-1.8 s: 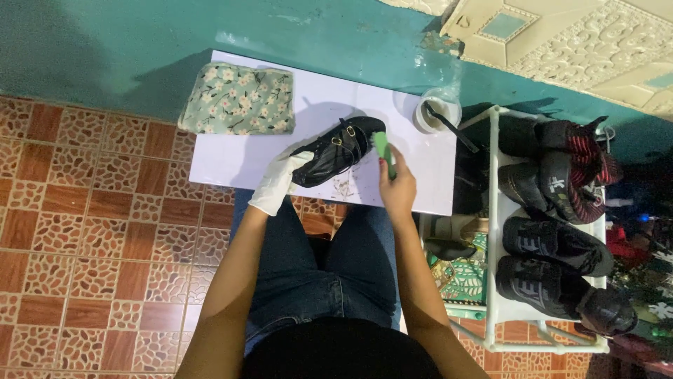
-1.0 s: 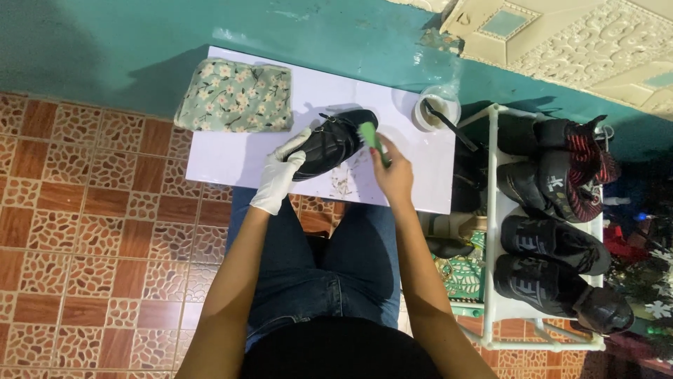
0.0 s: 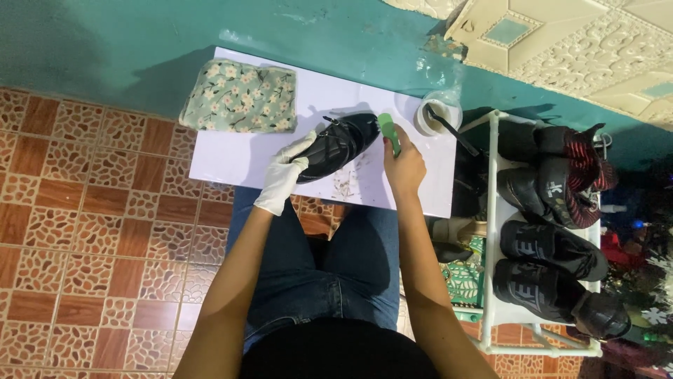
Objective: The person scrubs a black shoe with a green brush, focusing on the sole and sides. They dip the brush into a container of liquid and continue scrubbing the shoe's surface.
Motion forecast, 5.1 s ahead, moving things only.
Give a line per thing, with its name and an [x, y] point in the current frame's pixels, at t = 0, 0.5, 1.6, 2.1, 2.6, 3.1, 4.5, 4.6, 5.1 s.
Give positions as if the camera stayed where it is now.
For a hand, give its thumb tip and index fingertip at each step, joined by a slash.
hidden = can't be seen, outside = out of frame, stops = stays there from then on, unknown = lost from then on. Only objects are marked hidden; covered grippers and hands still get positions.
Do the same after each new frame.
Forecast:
black buckled shoe: [335, 145] [333, 145] [339, 153] [336, 146] [337, 150] [349, 153] [334, 145] stops
green scrub brush: [389, 133] [376, 130] [372, 117] [389, 130] [388, 146] [398, 147] [367, 155] [378, 151] [387, 138]
left hand: [311, 161]/[317, 138] [310, 161]/[316, 138] [341, 194]/[335, 145] [323, 159]/[311, 155] [319, 159]/[305, 156] [334, 196]/[320, 183] [310, 140]/[306, 143] [310, 139]/[306, 142] [308, 133]/[305, 141]
right hand: [386, 142]/[394, 127] [373, 141]/[379, 126] [372, 126]/[376, 115] [386, 140]/[391, 127] [388, 152]/[395, 139] [397, 154]/[404, 142] [366, 165]/[373, 146] [375, 160]/[383, 141] [379, 148]/[386, 132]

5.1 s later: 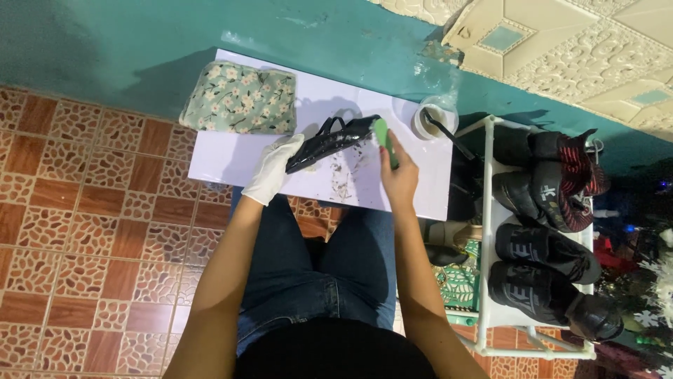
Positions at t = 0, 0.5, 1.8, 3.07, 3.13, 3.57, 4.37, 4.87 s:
black buckled shoe: [331, 142] [332, 144] [331, 140] [335, 149] [337, 150] [335, 150] [352, 166] [357, 168]
green scrub brush: [385, 140] [389, 135] [355, 160] [309, 186] [310, 186] [311, 193] [356, 205] [358, 204]
left hand: [307, 135]/[304, 142] [310, 136]/[305, 146] [308, 133]/[306, 141] [288, 134]/[295, 150] [286, 136]/[296, 152] [288, 145]/[295, 152] [287, 191]/[312, 180] [295, 195]/[319, 187]
right hand: [377, 149]/[384, 134] [387, 145]/[391, 129] [354, 170]/[359, 151] [316, 195]/[315, 174] [314, 198]/[312, 176] [319, 203]/[318, 181] [364, 217]/[364, 196] [365, 218]/[364, 197]

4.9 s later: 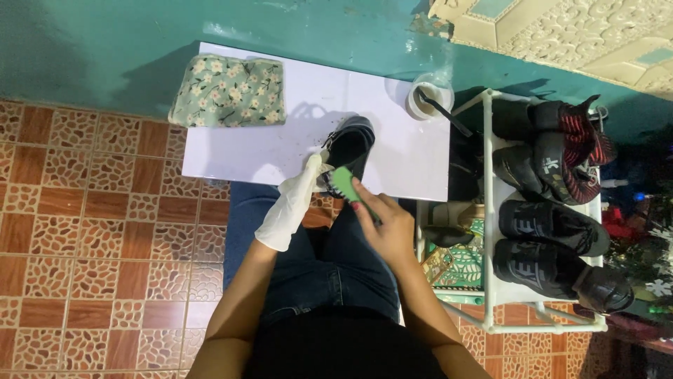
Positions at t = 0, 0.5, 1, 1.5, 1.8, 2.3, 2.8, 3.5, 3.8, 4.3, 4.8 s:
black buckled shoe: [347, 153] [342, 154] [339, 136] [337, 138] [337, 138] [337, 138] [337, 138] [338, 129] [344, 132] [343, 151] [356, 160]
green scrub brush: [348, 188] [361, 177] [354, 180] [355, 179] [358, 180] [359, 183] [369, 184] [391, 176] [368, 185] [399, 175] [395, 179]
left hand: [284, 184]/[309, 174] [293, 178]/[305, 169] [275, 145]/[295, 130] [235, 83]/[169, 69] [228, 85]/[194, 72] [218, 87]/[210, 98] [196, 110]/[229, 97] [359, 154]/[347, 160] [361, 164]/[343, 147] [334, 165]/[349, 136] [334, 157]/[380, 149]
right hand: [356, 202]/[353, 182] [364, 192]/[362, 172] [359, 193]/[357, 176] [361, 191]/[359, 175] [365, 193]/[362, 176] [365, 195]/[362, 177] [372, 197]/[373, 177] [389, 192]/[392, 188] [376, 200]/[379, 189] [400, 196]/[405, 184] [399, 199]/[407, 185]

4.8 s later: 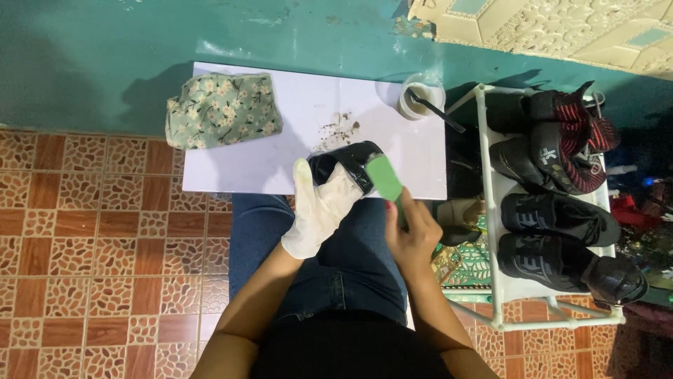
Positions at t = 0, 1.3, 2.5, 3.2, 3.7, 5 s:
black buckled shoe: [344, 166] [322, 168] [320, 163] [323, 185] [334, 178] [339, 154]
green scrub brush: [386, 182] [384, 191] [366, 202] [360, 211] [355, 212] [385, 183]
left hand: [323, 165]/[366, 154] [325, 177]/[360, 163] [266, 180]/[308, 164] [329, 195]/[331, 188] [320, 194]/[327, 178] [306, 170]/[309, 166]
right hand: [391, 202]/[398, 188] [389, 208]/[394, 191] [374, 217]/[375, 207] [366, 223]/[368, 219] [361, 224]/[367, 220] [382, 199]/[375, 208]

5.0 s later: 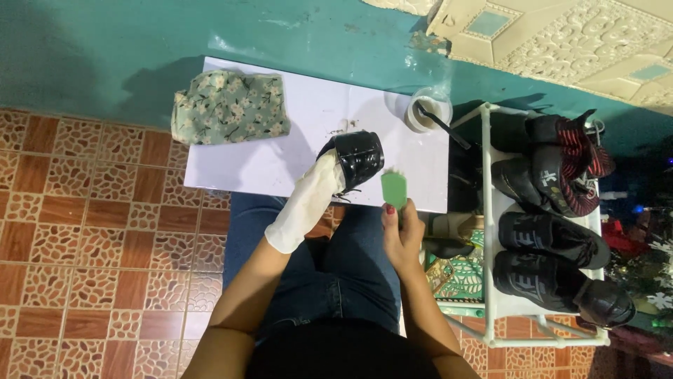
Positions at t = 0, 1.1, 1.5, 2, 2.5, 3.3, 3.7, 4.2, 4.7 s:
black buckled shoe: [352, 160] [358, 164] [361, 164] [357, 160] [346, 172] [345, 182] [347, 186] [357, 194] [362, 199]
green scrub brush: [394, 192] [379, 193] [378, 197] [347, 206] [363, 211] [383, 207] [381, 212] [389, 214] [383, 226]
left hand: [319, 173]/[321, 170] [318, 175]/[331, 154] [335, 179]/[345, 147] [325, 179]/[344, 143] [320, 181]/[335, 151] [339, 194]/[339, 166] [341, 202]/[342, 174] [357, 215]/[365, 190] [376, 228]/[383, 211]
right hand: [391, 208]/[382, 216] [381, 205]/[374, 216] [381, 207]/[376, 220] [360, 215]/[362, 222] [375, 219]/[374, 221] [395, 234]/[383, 220] [396, 232]/[384, 219] [401, 238]/[394, 224] [404, 244]/[396, 235]

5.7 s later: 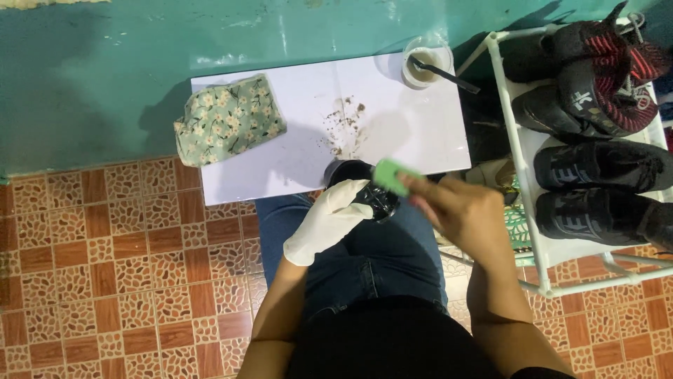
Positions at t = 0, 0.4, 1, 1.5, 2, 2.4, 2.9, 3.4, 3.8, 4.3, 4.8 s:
black buckled shoe: [363, 188] [359, 190] [318, 165] [297, 173] [316, 174] [321, 178] [329, 180] [331, 183] [327, 181] stops
green scrub brush: [394, 177] [377, 190] [385, 157] [382, 159] [366, 159] [347, 175] [348, 185] [358, 168] [363, 164] [350, 183] [354, 171]
left hand: [356, 202]/[365, 186] [347, 199]/[358, 182] [320, 186]/[313, 165] [285, 167]/[282, 163] [316, 174]/[304, 172] [328, 185]/[311, 178] [335, 198]/[318, 186] [340, 206]/[324, 192] [342, 209]/[329, 195] [333, 201]/[326, 191] [347, 197]/[328, 188]
right hand: [415, 198]/[406, 185] [400, 199]/[388, 185] [398, 178]/[396, 154] [382, 177]/[387, 151] [374, 179]/[370, 152] [365, 198]/[349, 178] [367, 204]/[349, 184] [373, 192]/[360, 169] [376, 188]/[366, 167] [366, 200]/[351, 179] [370, 183]/[357, 164]

